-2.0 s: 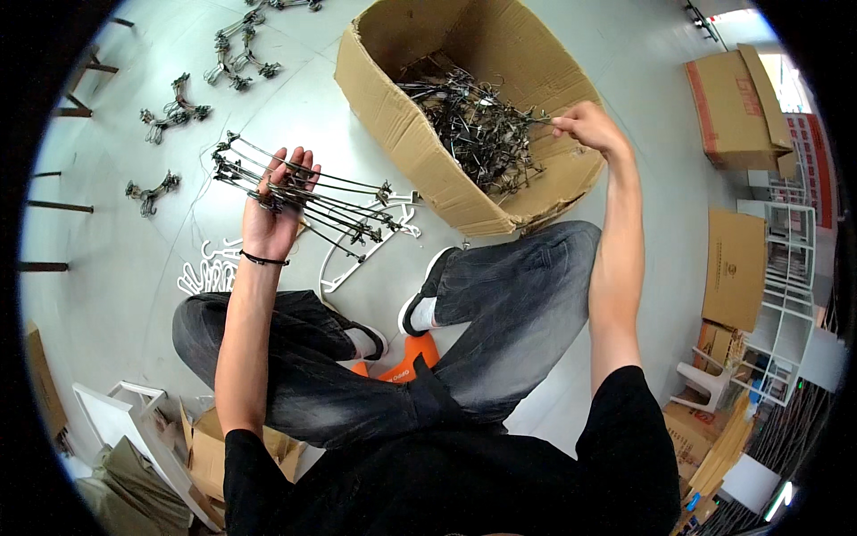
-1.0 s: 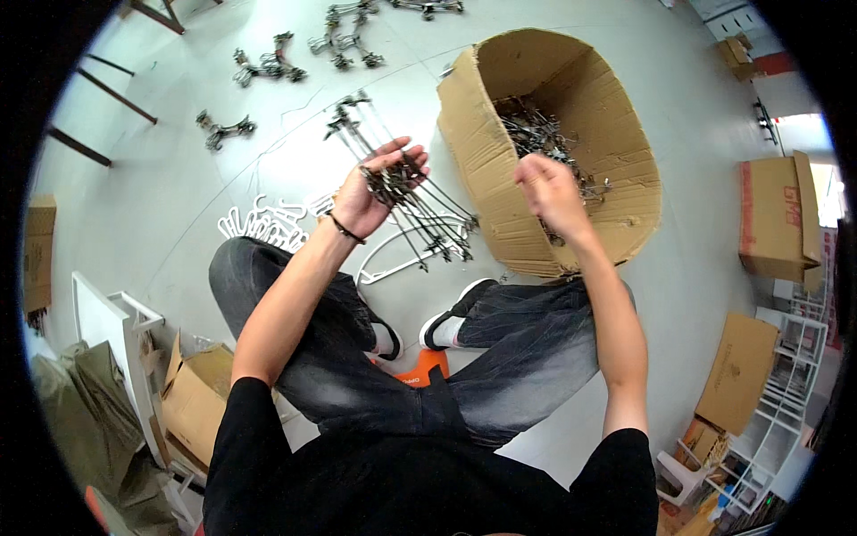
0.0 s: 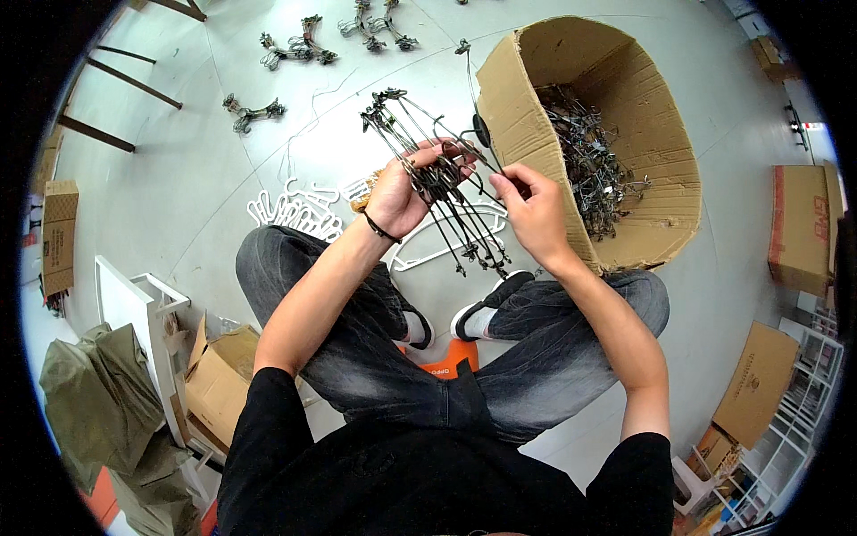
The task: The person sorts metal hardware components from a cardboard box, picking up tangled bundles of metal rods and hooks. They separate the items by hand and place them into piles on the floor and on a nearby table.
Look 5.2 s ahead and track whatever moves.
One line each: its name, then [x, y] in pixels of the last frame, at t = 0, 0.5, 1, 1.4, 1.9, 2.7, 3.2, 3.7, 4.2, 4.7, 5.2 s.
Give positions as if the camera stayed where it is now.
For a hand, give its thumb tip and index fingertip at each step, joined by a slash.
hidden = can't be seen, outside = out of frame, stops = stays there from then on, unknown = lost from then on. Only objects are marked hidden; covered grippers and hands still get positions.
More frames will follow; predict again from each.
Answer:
bundle of metal clip hangers: [437, 180] [437, 178] [463, 195] [456, 211] [447, 213] [464, 243] [476, 237] [489, 231] [484, 236] [491, 239] [472, 271]
single metal clip hanger: [481, 131] [449, 164] hidden hidden hidden hidden hidden hidden hidden hidden hidden
yellow rubber band: hidden hidden hidden hidden hidden [361, 214] [361, 214] [384, 216] [407, 219] [431, 222] hidden
left hand: [437, 148]/[454, 140] [437, 143]/[448, 135] [458, 156]/[476, 150] [441, 136]/[464, 132] [435, 133]/[433, 144] [487, 187]/[482, 200] [504, 208]/[501, 215] [383, 229]/[378, 228] [397, 227]/[396, 226] [435, 204]/[440, 196] [478, 251]/[488, 230]
right hand: [496, 179]/[496, 181] [475, 200]/[467, 203] [454, 245]/[461, 244] [450, 271]/[450, 267] [428, 244]/[451, 259] [485, 231]/[446, 259] [458, 246]/[456, 251] [466, 231]/[470, 238] [466, 236]/[469, 244] [471, 239]/[474, 248] [449, 275]/[450, 276]

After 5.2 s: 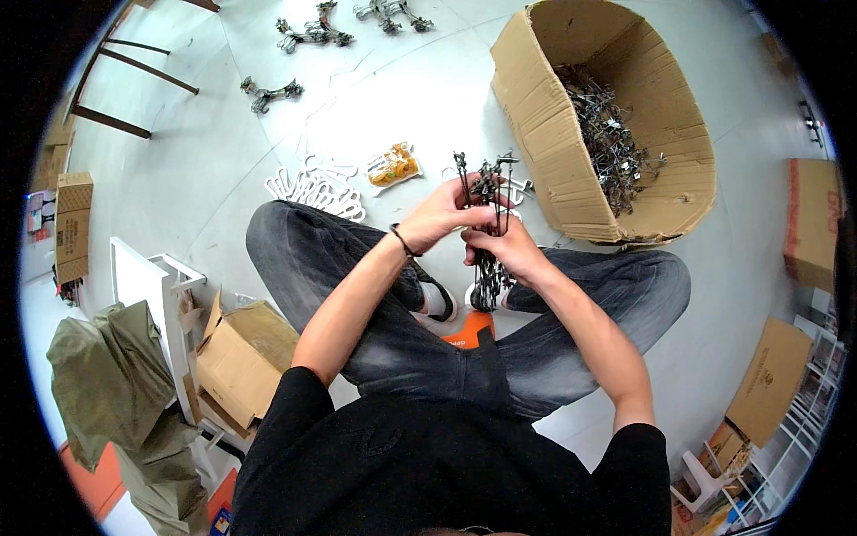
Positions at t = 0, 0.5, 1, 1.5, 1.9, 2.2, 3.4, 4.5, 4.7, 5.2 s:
bundle of metal clip hangers: [489, 230] [489, 221] [527, 203] [514, 210] [529, 195] [510, 207] [499, 236] [503, 221] [515, 201] [487, 215]
yellow rubber band: hidden hidden hidden [481, 186] [462, 212] [458, 178] hidden hidden [502, 199] [410, 147]
left hand: [494, 207]/[504, 190] [509, 210]/[510, 206] [460, 185]/[461, 179] [476, 182]/[476, 172] [466, 206]/[470, 210] [422, 158]/[458, 157] [433, 236]/[446, 194] [497, 236]/[492, 239] [468, 212]/[458, 226] [428, 143]/[423, 125]
right hand: [466, 236]/[466, 238] [475, 235]/[469, 215] [507, 185]/[508, 206] [493, 190]/[482, 194] [503, 184]/[500, 188] [486, 197]/[484, 200] [488, 239]/[492, 238] [483, 213]/[495, 228] [489, 201]/[499, 213] [468, 201]/[467, 215]

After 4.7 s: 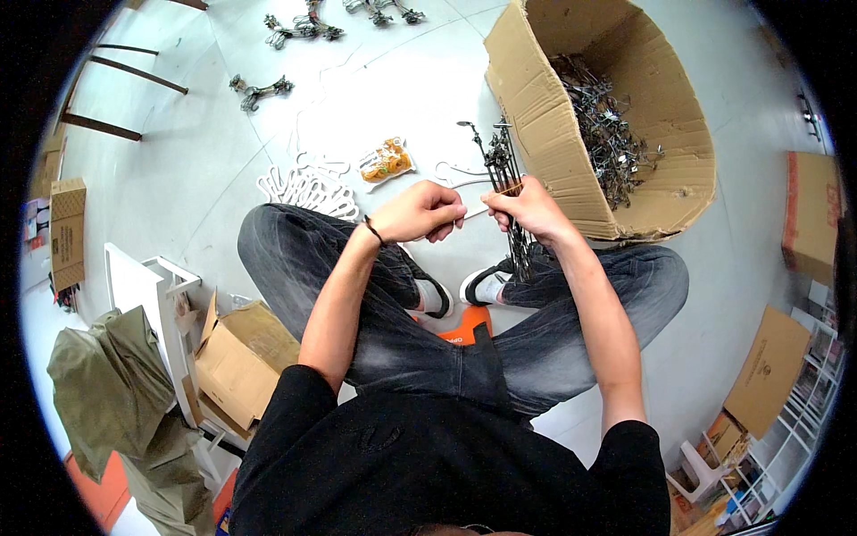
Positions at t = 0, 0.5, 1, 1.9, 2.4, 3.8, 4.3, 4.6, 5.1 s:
bundle of metal clip hangers: [512, 198] [483, 213] [500, 210] [512, 209] [491, 207] [488, 160] [473, 100] [470, 97] [470, 107]
yellow rubber band: [498, 196] [402, 143] [433, 154] [488, 177] [478, 180] hidden [529, 60] hidden hidden
left hand: [463, 211]/[453, 225] [421, 141]/[416, 122] [435, 159]/[449, 143] [462, 181]/[465, 198] [455, 171]/[459, 175] [422, 164]/[435, 167] [393, 182]/[415, 185] [423, 193]/[438, 197] [424, 185]/[434, 188]
right hand: [485, 198]/[495, 211] [463, 198]/[462, 213] [486, 209]/[493, 212] [495, 206]/[506, 215] [476, 204]/[487, 218] [534, 120]/[497, 117] [480, 77]/[458, 86] [456, 85]/[453, 89] [454, 103]/[451, 102]

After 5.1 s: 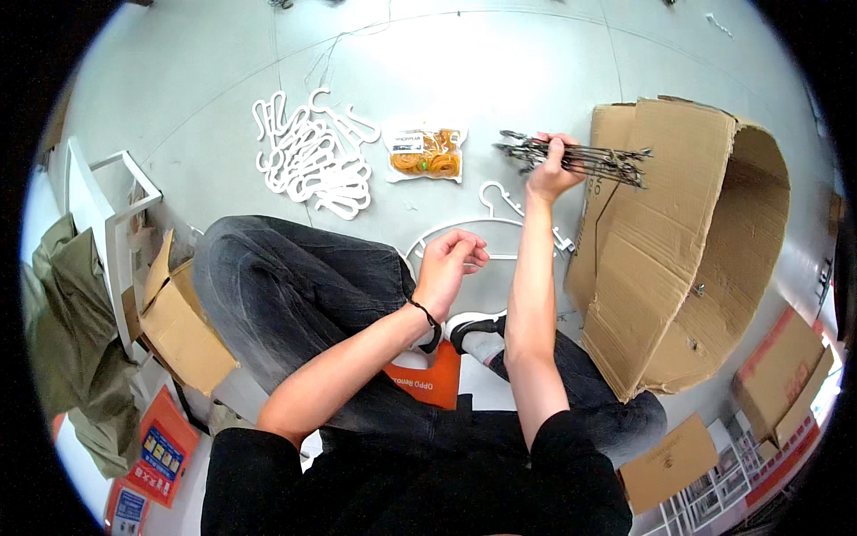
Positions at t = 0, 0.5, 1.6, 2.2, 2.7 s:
bundle of metal clip hangers: [573, 159] [570, 191] [528, 379] [513, 388] [512, 397]
left hand: [473, 238]/[482, 246] [509, 246]/[479, 173] [446, 388]/[447, 375] [479, 531]/[549, 512] [560, 397]/[574, 370]
right hand: [556, 140]/[554, 137] [586, 166]/[577, 164] [493, 386]/[504, 368] [480, 401]/[489, 391] [486, 368]/[488, 358]

